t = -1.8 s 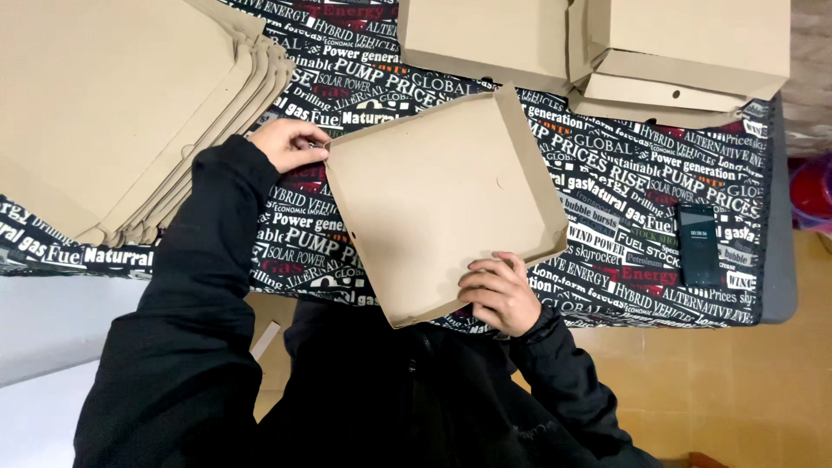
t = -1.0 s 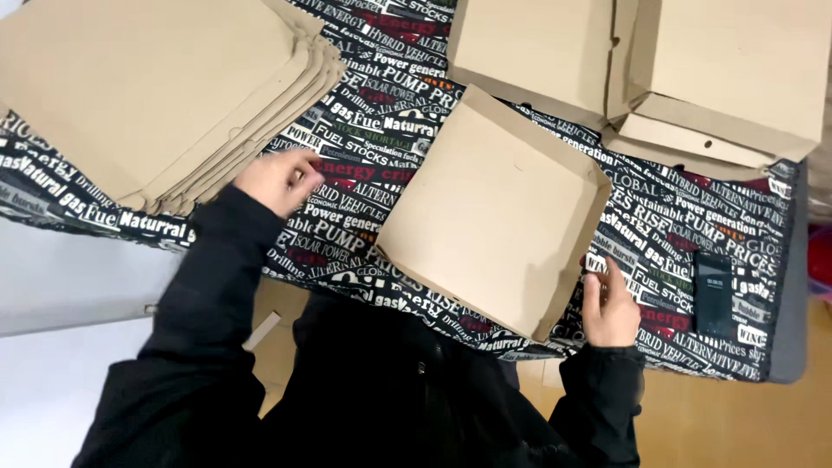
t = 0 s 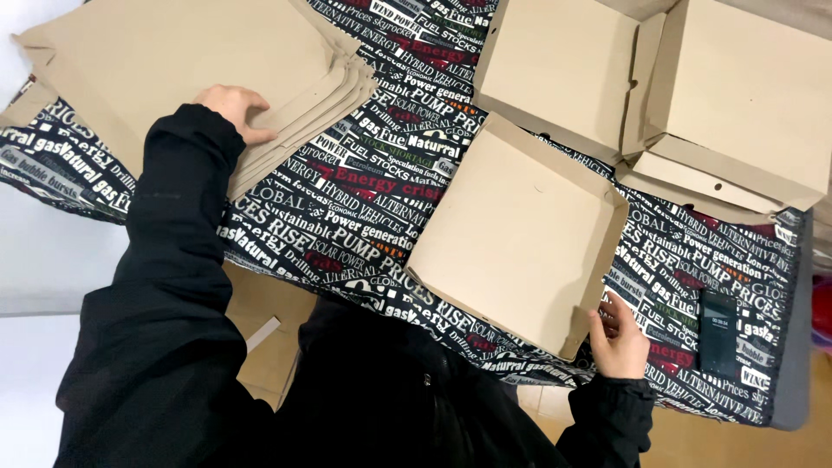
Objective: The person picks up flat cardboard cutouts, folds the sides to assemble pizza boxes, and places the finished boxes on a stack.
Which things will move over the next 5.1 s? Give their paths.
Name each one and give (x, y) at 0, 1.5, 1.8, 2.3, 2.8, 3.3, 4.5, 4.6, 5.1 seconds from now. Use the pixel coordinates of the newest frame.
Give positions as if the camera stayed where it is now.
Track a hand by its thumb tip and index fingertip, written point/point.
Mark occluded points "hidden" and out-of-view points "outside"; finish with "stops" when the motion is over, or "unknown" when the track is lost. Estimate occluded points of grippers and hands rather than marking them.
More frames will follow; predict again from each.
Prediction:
brown cardboard pizza box lid: (175, 65) (262, 135) (251, 116) (190, 83) (185, 80) (164, 59) (486, 209) (482, 193) (484, 208)
left hand: (276, 134)/(264, 105) (246, 204)/(263, 215) (253, 219)/(259, 222) (270, 155)/(279, 152) (283, 129)/(267, 108) (227, 110)/(238, 100) (356, 198)/(273, 175) (331, 211)/(268, 162) (288, 234)/(293, 211)
right hand: (593, 314)/(610, 292) (397, 199)/(386, 182) (379, 172)/(367, 151) (375, 147)/(367, 115) (409, 245)/(393, 214) (423, 308)/(407, 272) (630, 244)/(651, 224) (622, 247)/(642, 228) (670, 248)/(655, 217)

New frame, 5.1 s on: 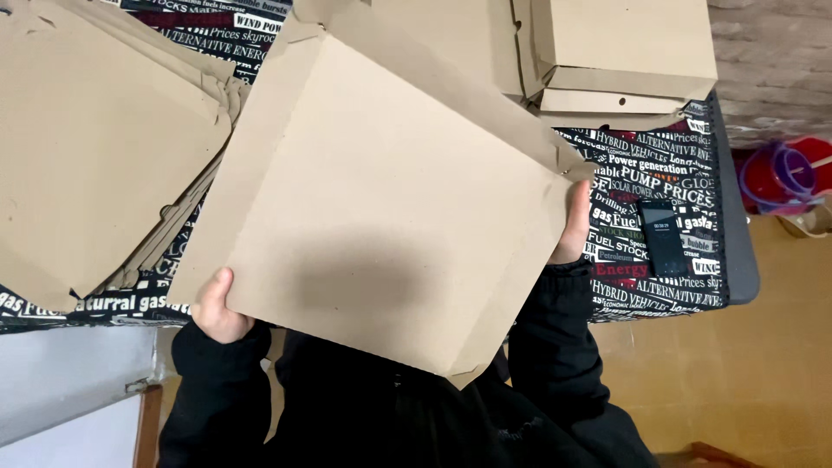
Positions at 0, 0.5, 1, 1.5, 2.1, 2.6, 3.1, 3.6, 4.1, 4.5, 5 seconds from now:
brown cardboard pizza box base: (423, 204) (423, 204) (423, 204) (423, 204) (423, 204) (451, 205) (437, 198) (418, 200) (418, 200) (418, 200) hidden
brown cardboard pizza box lid: (387, 202) (388, 208) (390, 214) (435, 210) (617, 164) (707, 183) (581, 158) (478, 162) (453, 171) (446, 181) (436, 195)
left hand: (218, 284)/(217, 259) (231, 262)/(222, 239) (246, 264)/(236, 231) (295, 236)/(290, 221) (392, 209)/(381, 150) (352, 227)/(358, 199) (350, 237)/(353, 208) (368, 224)/(357, 207) (349, 87)/(365, 85) (376, 75)/(345, 99) (354, 111)/(355, 114)
right hand: (576, 183)/(556, 156) (579, 169)/(547, 146) (560, 165)/(541, 144) (586, 244)/(550, 220) (705, 290)/(740, 227) (687, 306)/(773, 307) (555, 253)/(627, 242) (475, 268)/(500, 241) (431, 258)/(434, 232) (403, 266)/(399, 238) (399, 304)/(390, 261)

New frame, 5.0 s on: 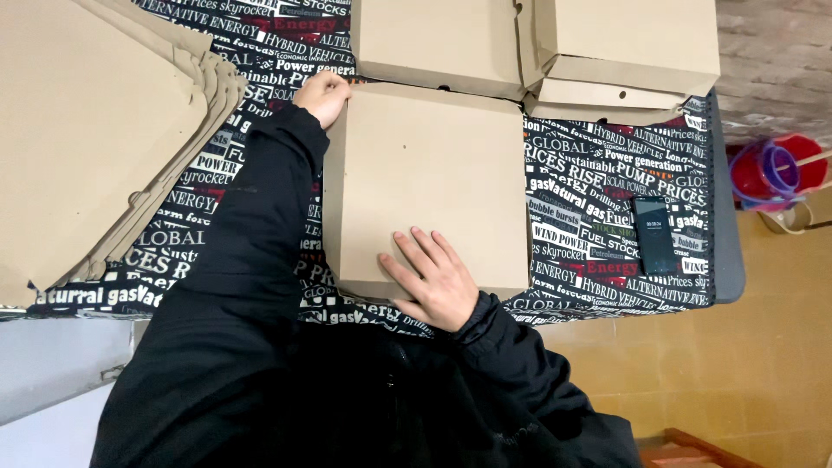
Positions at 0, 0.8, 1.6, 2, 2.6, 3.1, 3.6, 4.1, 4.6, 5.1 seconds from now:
brown cardboard pizza box lid: (433, 186) (431, 194) (429, 192) (427, 192) (425, 202) (427, 217) (422, 177) (388, 55) outside outside
left hand: (346, 91)/(348, 95) (374, 193)/(354, 138) (368, 293)/(372, 245) (365, 296)/(369, 248) (348, 294)/(345, 245) (357, 328)/(326, 229) (347, 279)/(326, 237) (319, 149)/(287, 120) (417, 115)/(376, 83) (334, 53)/outside
right hand: (392, 300)/(383, 256) (499, 278)/(546, 236) (531, 248)/(535, 229) (507, 130)/(519, 110) (509, 129)/(508, 124) (532, 133)/(521, 137) (532, 101)/(523, 100) (531, 79)/(520, 69) (490, 113)/(495, 97) (476, 110)/(485, 85)

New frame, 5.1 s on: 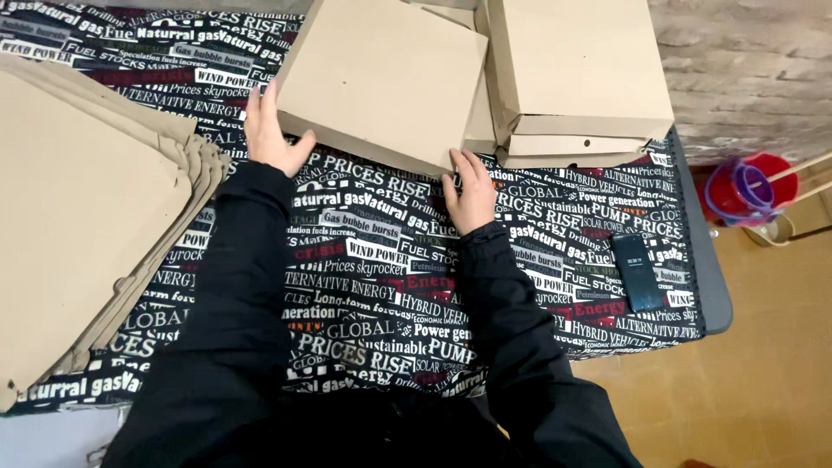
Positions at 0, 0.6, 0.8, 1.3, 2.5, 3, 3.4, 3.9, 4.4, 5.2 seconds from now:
brown cardboard pizza box lid: (386, 78) (411, 43) (411, 41) (393, 81) stops
brown cardboard cutout with round hole: (55, 214) (55, 214) (55, 214) (55, 214) outside (4, 238) (330, 305) (422, 308) (427, 262) (436, 262)
left hand: (309, 133)/(272, 82) (350, 129)/(330, 86) (354, 126)/(336, 82) (280, 187)/(269, 153) (116, 274)/(109, 264) (133, 307)/(140, 295) (285, 394)/(302, 398) (371, 437)/(357, 361) (340, 379)/(343, 375) (366, 373)/(364, 373)
right hand: (447, 174)/(453, 151) (478, 139)/(479, 128) (484, 128)/(481, 120) (455, 189)/(461, 172) (460, 287)/(461, 270) (458, 286)/(462, 262) (442, 351)/(434, 338) (454, 401)/(478, 394) (422, 357)/(442, 356) (424, 364)/(433, 356)

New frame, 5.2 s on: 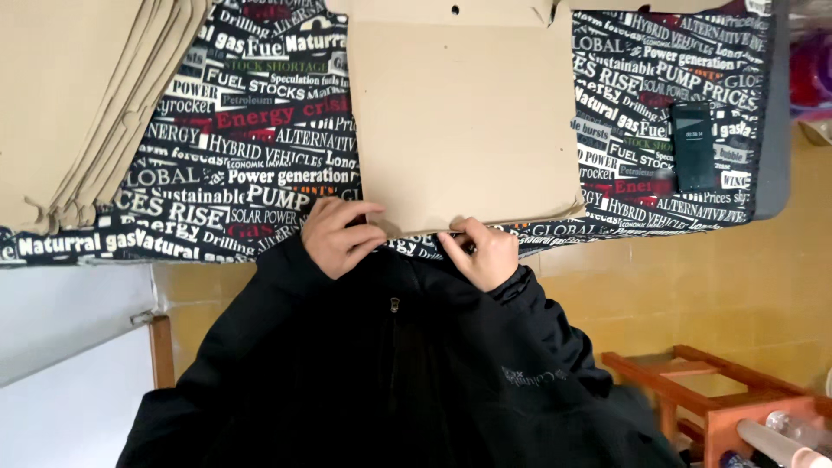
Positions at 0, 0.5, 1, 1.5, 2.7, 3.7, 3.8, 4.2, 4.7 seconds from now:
brown cardboard cutout with round hole: (464, 117) (469, 121) (411, 107) (411, 110) (407, 112) (399, 120) (405, 115) (458, 134) (466, 131)
left hand: (382, 238)/(381, 239) (398, 252)/(395, 223) (274, 169)/(262, 149) (486, 264)/(467, 253) (455, 265)/(432, 263) (285, 164)/(267, 127) (294, 170)/(264, 127) (362, 247)/(352, 212) (354, 223)/(365, 204)
right hand: (442, 237)/(453, 229) (442, 244)/(445, 232) (534, 225)/(530, 204) (493, 236)/(488, 231) (565, 114)/(574, 101) (539, 80)/(535, 73) (543, 76)/(536, 73) (550, 166)/(567, 152) (597, 136)/(588, 114)

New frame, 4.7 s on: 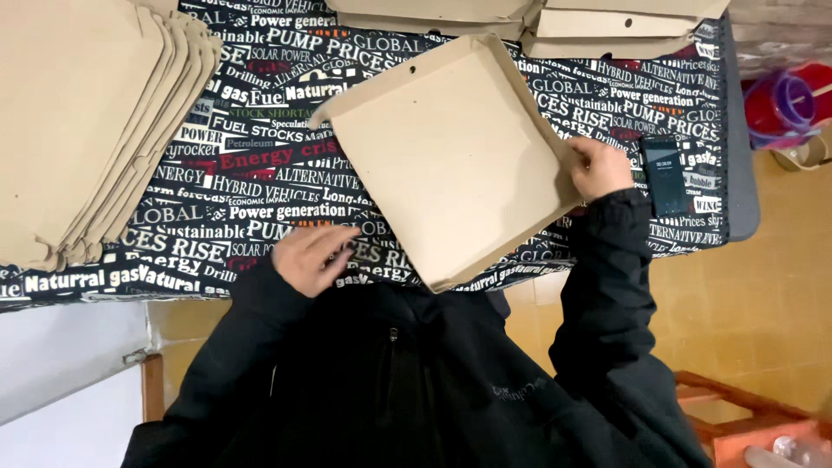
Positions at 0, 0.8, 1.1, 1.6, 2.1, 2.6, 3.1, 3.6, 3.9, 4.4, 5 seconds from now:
brown cardboard cutout with round hole: (452, 162) (426, 190) (426, 181) (387, 147) (400, 141) (471, 169) stops
flat brown cardboard cutout: (58, 110) (58, 110) (58, 110) (58, 110) (58, 110) outside outside outside outside (120, 158) (273, 167)
left hand: (349, 250)/(358, 231) (319, 253)/(315, 250) (335, 257)/(332, 252) (328, 243)/(326, 238) (134, 161)/(96, 139) (98, 147)/(74, 140) (84, 150)/(73, 151) (88, 179)/(97, 171) (40, 168)/(28, 144) (276, 241)/(285, 228) (122, 216)/(81, 176)
right hand: (575, 163)/(565, 144) (525, 256)/(541, 245) (523, 251)/(526, 226) (510, 211)/(513, 191) (490, 239)/(503, 211) (509, 233)/(515, 228) (520, 234)/(529, 230) (572, 243)/(581, 236) (539, 238)/(554, 217) (399, 214)/(392, 166) (397, 172)/(408, 155)

